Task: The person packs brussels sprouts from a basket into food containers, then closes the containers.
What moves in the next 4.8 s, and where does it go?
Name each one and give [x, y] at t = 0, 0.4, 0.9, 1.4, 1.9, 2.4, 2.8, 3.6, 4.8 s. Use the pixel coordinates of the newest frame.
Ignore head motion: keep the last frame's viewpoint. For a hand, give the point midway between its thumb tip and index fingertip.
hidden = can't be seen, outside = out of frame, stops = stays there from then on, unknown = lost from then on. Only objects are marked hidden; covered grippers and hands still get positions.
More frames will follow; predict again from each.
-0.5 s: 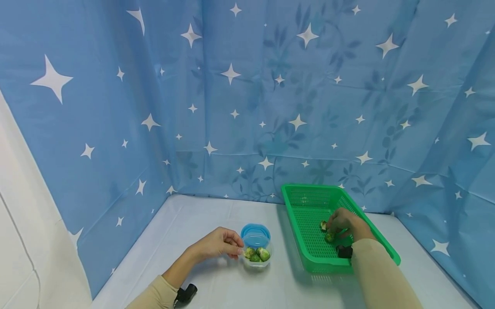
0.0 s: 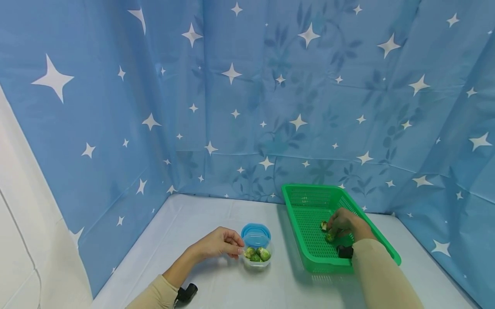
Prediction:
brussels sprout half: [331, 231] [330, 229] [325, 222] [313, 208] [298, 197] [283, 196] [272, 201] [260, 217] [260, 237]
right hand: [334, 230] [333, 227] [329, 219] [315, 207] [301, 198] [287, 197] [274, 202] [262, 219] [262, 239]

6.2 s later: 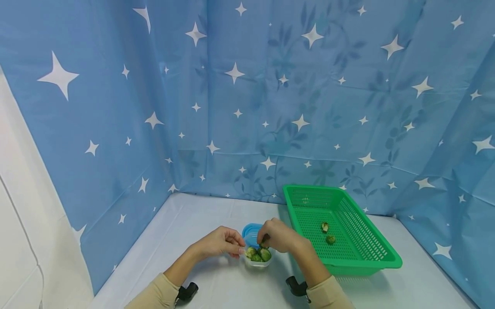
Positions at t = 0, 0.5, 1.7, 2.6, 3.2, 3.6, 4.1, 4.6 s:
right hand: [264, 246] [266, 246] [265, 242] [266, 209] [291, 194] [303, 194] [313, 197] [320, 204]

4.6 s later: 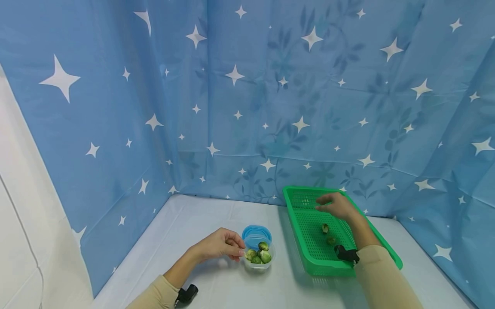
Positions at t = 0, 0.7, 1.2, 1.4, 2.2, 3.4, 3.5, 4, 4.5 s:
brussels sprout half: [331, 241] [331, 241] [331, 241] [331, 241] [330, 239] [314, 224] [312, 221] [297, 213] [285, 210]
right hand: [320, 206] [326, 224] [330, 234] [331, 237] [334, 240] [317, 225] [314, 222] [299, 215] [287, 212]

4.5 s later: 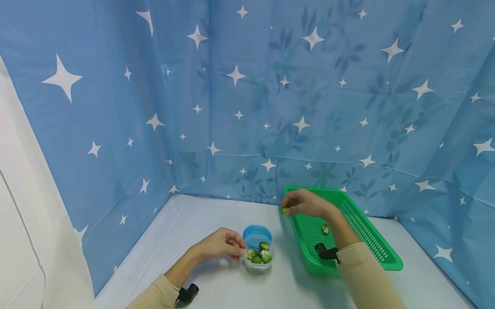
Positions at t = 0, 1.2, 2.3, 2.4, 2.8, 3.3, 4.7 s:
brussels sprout half: [285, 210] [258, 226] [253, 239] [253, 240] [254, 244] [256, 248] [257, 250]
right hand: [288, 212] [260, 227] [253, 240] [253, 241] [254, 243] [256, 248] [259, 250]

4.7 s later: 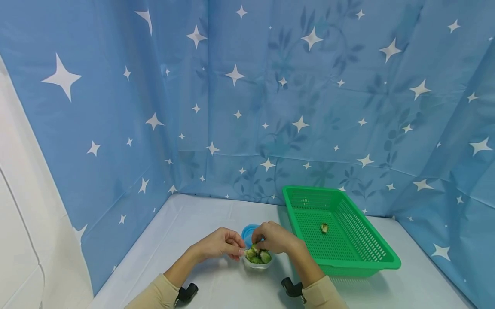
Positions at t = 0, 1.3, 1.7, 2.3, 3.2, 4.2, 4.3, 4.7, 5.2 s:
right hand: [258, 249] [259, 252] [259, 253] [261, 252] [258, 234] [282, 195] [286, 191] [296, 190] [309, 193]

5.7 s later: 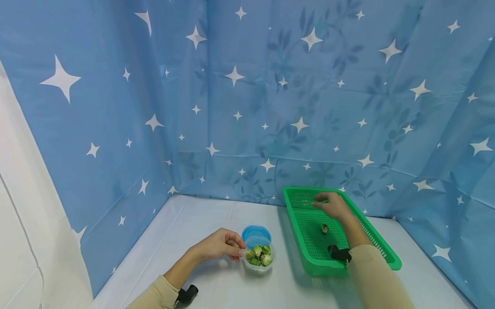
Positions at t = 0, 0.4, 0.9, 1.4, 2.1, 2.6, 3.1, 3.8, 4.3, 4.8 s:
brussels sprout half: [325, 228] [325, 228] [325, 228] [325, 228] [323, 232] [321, 231] [314, 221] [297, 204] [282, 201] [270, 202]
right hand: [317, 202] [321, 208] [323, 216] [326, 225] [326, 232] [324, 230] [317, 219] [299, 202] [284, 200] [274, 203]

